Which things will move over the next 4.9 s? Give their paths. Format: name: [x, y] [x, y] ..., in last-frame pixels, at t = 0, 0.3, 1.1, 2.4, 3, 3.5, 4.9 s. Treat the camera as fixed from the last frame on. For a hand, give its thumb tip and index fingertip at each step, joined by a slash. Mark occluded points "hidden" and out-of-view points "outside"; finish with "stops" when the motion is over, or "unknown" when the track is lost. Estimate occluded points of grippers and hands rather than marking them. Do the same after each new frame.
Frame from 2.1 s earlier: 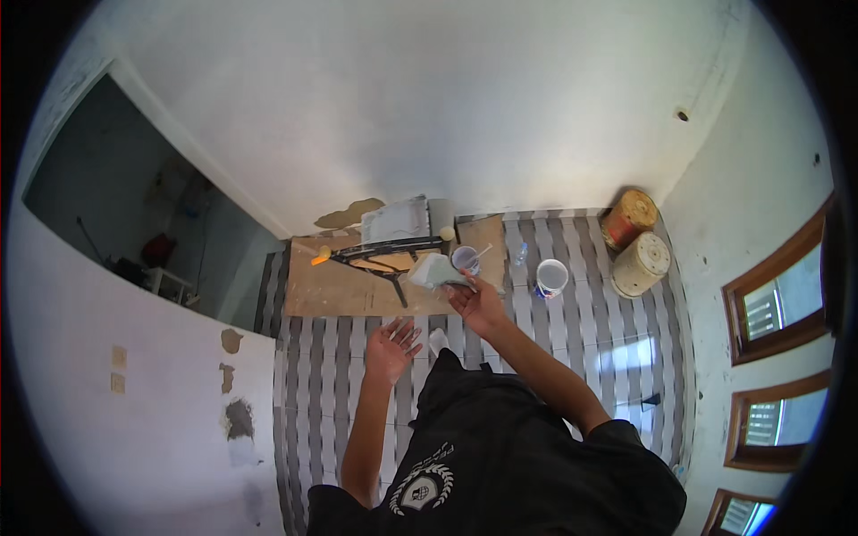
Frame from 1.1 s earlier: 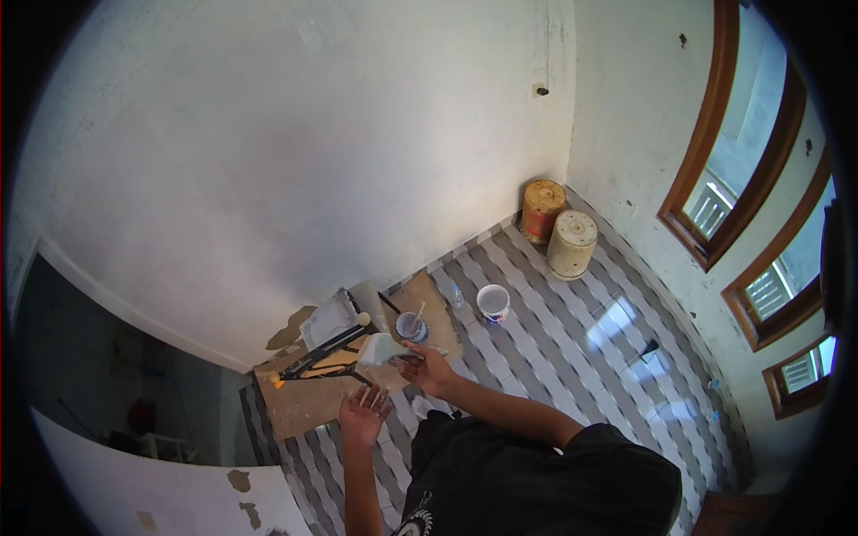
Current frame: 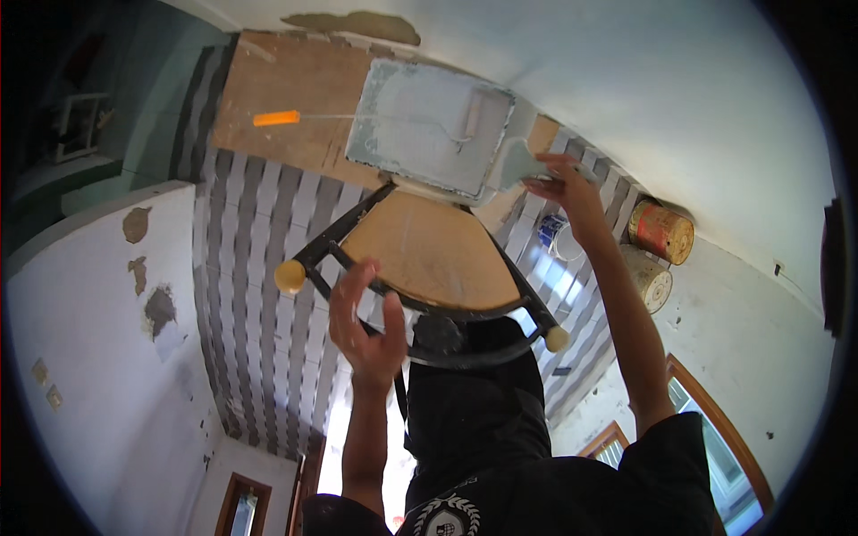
wide paint brush: [519, 163] [484, 157] [473, 169] [471, 167] [470, 179] [476, 170] [783, 310]
left hand: [390, 292]/[369, 270] [416, 302]/[402, 280] [428, 305]/[416, 279] [424, 307]/[415, 287] [426, 306]/[414, 283] [424, 304]/[415, 287] [482, 255]/[479, 244]
right hand: [560, 159]/[543, 153] [474, 159]/[479, 157] [487, 177]/[484, 171] [480, 166]/[472, 170] [478, 176]/[472, 178] [500, 170]/[487, 172] [764, 372]/[766, 352]

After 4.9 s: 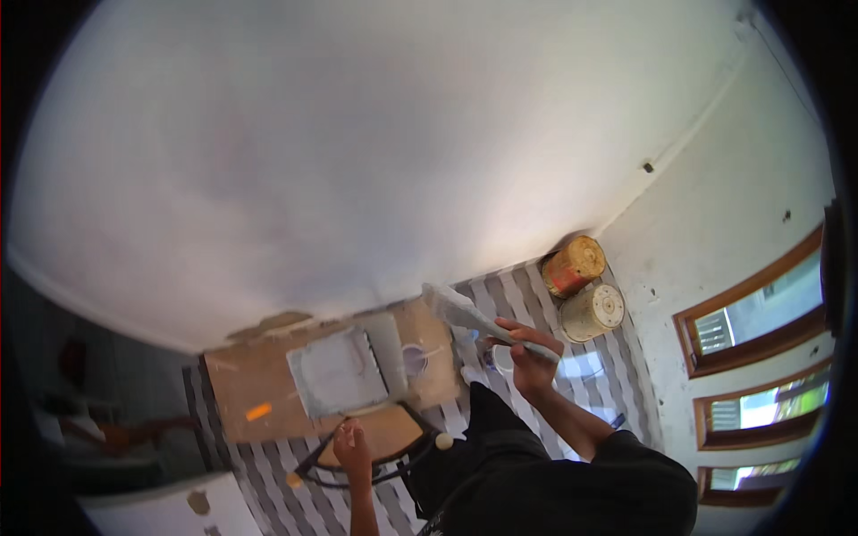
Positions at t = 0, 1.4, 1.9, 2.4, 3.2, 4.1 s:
wide paint brush: [469, 316] [630, 36] [600, 27] [641, 19] [595, 0] hidden
left hand: [358, 428]/[357, 424] [516, 90]/[530, 95] [510, 90]/[517, 95] [506, 86]/[515, 91] [507, 93]/[515, 98] [499, 94]/[506, 100]
right hand: [512, 352]/[506, 339] [650, 34]/[640, 26] [602, 27]/[597, 21] [635, 9]/outside [611, 6]/outside [613, 10]/[608, 7]

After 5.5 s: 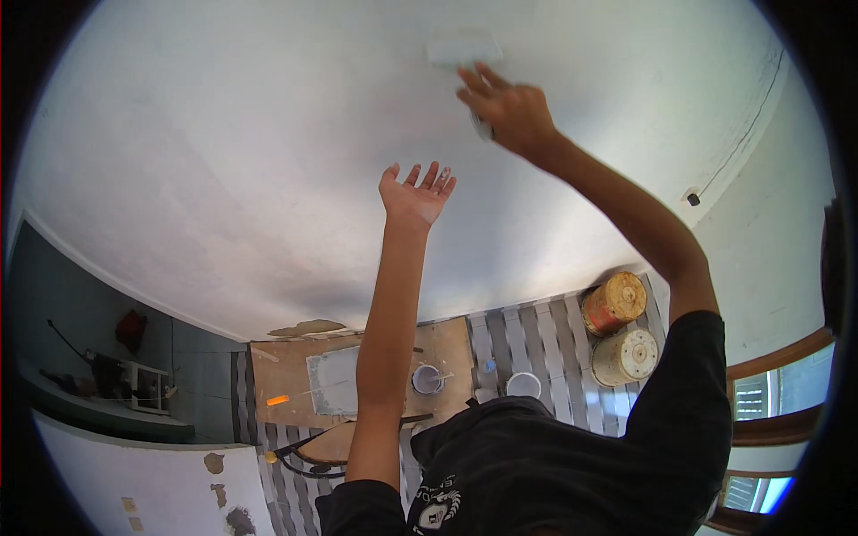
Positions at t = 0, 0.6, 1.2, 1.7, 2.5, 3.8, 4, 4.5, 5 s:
wide paint brush: [468, 70] [460, 81] [452, 93] [445, 70] [433, 33] hidden hidden hidden hidden
right hand: [481, 103]/[464, 90] outside [484, 101]/[465, 97] outside [450, 36]/[437, 36] unknown

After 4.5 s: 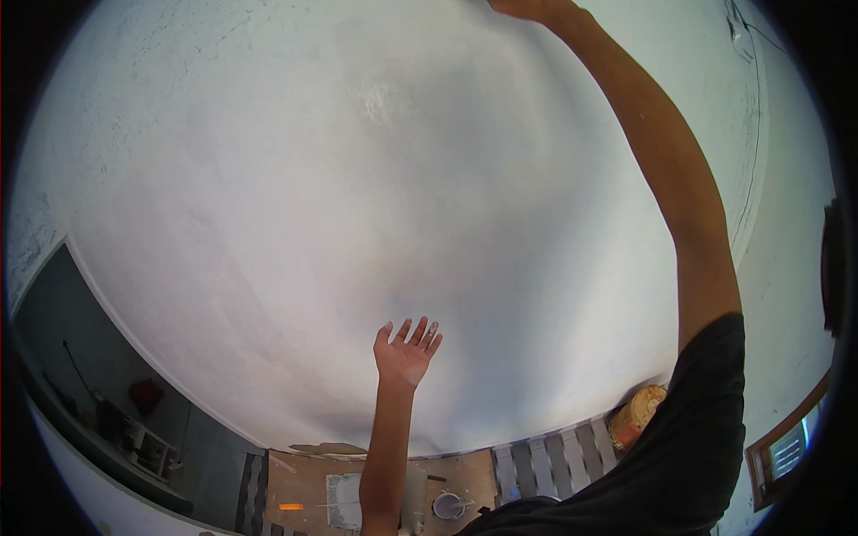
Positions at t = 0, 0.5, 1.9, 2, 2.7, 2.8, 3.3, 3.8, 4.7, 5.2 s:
wide paint brush: hidden hidden [421, 467] [421, 467] [425, 471] [422, 470] [422, 465] [421, 438] [418, 437] [425, 411]
left hand: [391, 324]/[411, 321] [387, 325]/[406, 324] [352, 493]/[339, 486] [351, 494]/[337, 487] [333, 493]/[323, 494] [333, 493]/[323, 494] [336, 493]/[326, 493] [337, 491]/[327, 491] [346, 488]/[337, 484] [385, 427]/[401, 416]
right hand: outside outside [424, 460]/[423, 461] [421, 461]/[421, 462] [421, 473]/[423, 469] [422, 471]/[423, 468] [424, 459]/[424, 459] [418, 439]/[424, 437] [433, 427]/[430, 426] [447, 405]/[433, 404]

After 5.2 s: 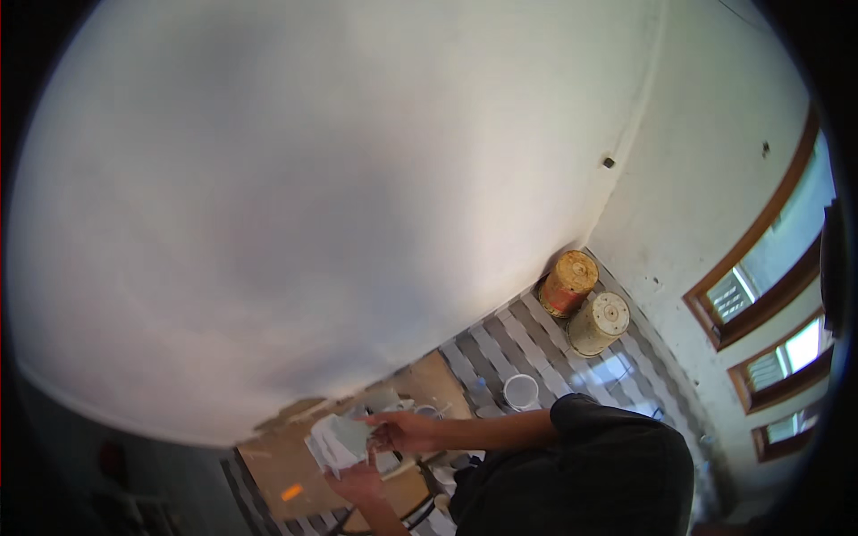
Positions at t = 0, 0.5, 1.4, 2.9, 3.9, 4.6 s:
wide paint brush: [353, 435] [496, 303] [525, 352] [584, 312] [579, 91] [562, 86]
left hand: [323, 466]/[330, 444] [424, 318]/[450, 300] [460, 356]/[475, 343] [503, 358]/[516, 348] [549, 236]/[554, 229] [535, 253]/[542, 246]
right hand: [372, 419]/[355, 422] [513, 304]/[502, 311] [544, 355]/[534, 353] [602, 319]/[593, 317] [580, 102]/[583, 88] [564, 102]/[564, 90]

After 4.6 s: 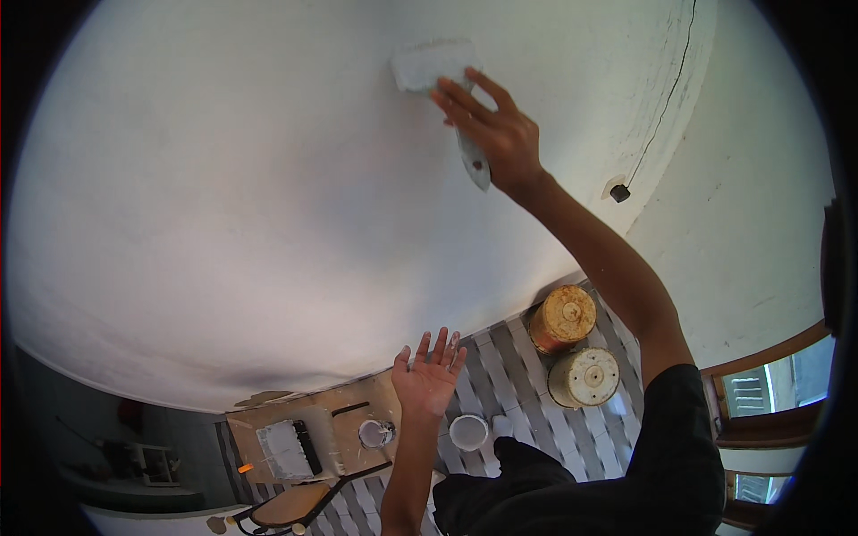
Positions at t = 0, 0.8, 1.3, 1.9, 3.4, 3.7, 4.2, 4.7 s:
wide paint brush: [446, 92] [437, 86] [493, 111] [506, 189] [478, 171] [450, 133] [419, 189] [369, 72]
right hand: [460, 121]/[444, 100] [450, 113]/[429, 93] [501, 134]/[488, 112] [515, 202]/[502, 185] [484, 191]/[467, 175] [463, 150]/[437, 133] [440, 204]/[414, 192] [379, 79]/[370, 71]

